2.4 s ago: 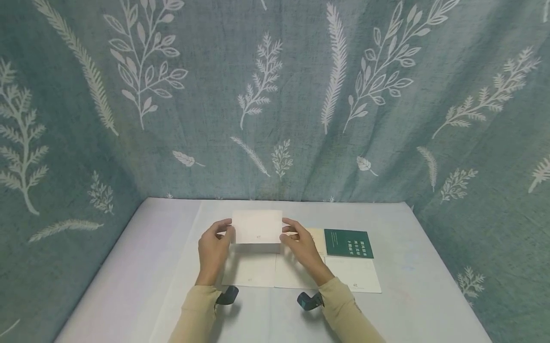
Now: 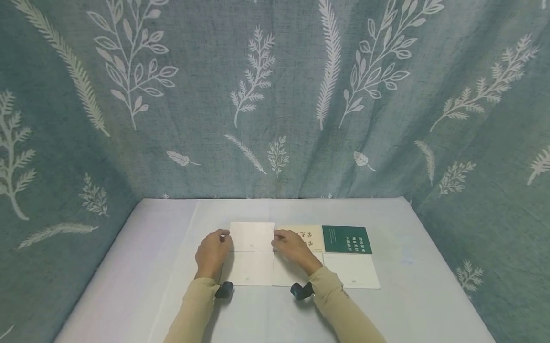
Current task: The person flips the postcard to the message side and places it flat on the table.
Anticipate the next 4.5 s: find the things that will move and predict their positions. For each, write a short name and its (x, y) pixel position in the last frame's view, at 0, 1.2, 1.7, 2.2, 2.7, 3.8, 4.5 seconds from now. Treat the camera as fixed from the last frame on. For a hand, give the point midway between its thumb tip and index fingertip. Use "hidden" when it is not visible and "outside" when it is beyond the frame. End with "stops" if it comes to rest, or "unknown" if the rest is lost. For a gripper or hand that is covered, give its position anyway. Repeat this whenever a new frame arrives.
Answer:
left hand: (221, 234) (241, 232) (257, 232) (270, 237) (271, 239) stops
right hand: (267, 235) (296, 226) (316, 229) (321, 233) (316, 234) (313, 235) (312, 228)

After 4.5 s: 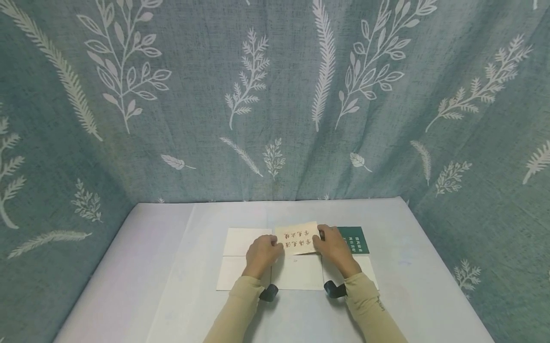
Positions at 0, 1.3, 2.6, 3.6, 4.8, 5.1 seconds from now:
cream calligraphy postcard with white back: (297, 238) (307, 227) (296, 234) stops
left hand: (271, 244) (263, 229) (266, 233) (266, 234) (263, 228) (265, 229)
right hand: (309, 230) (323, 224) (312, 232) stops

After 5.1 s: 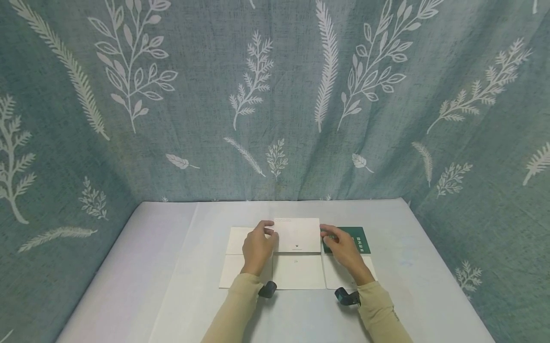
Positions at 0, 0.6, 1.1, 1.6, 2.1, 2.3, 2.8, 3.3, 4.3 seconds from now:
left hand: (267, 228) (268, 231) (268, 233) (268, 234) (289, 235) (296, 234) (312, 236) (316, 242) (317, 245)
right hand: (315, 231) (314, 232) (313, 234) (315, 233) (338, 231) (349, 234) (371, 239) (368, 237) (359, 231)

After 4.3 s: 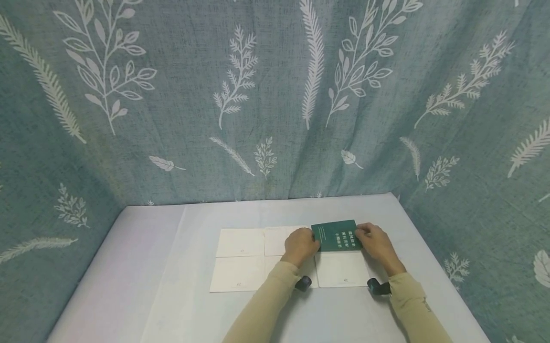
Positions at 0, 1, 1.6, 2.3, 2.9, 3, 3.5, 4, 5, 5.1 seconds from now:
left hand: (308, 244) (304, 232) (305, 227) stops

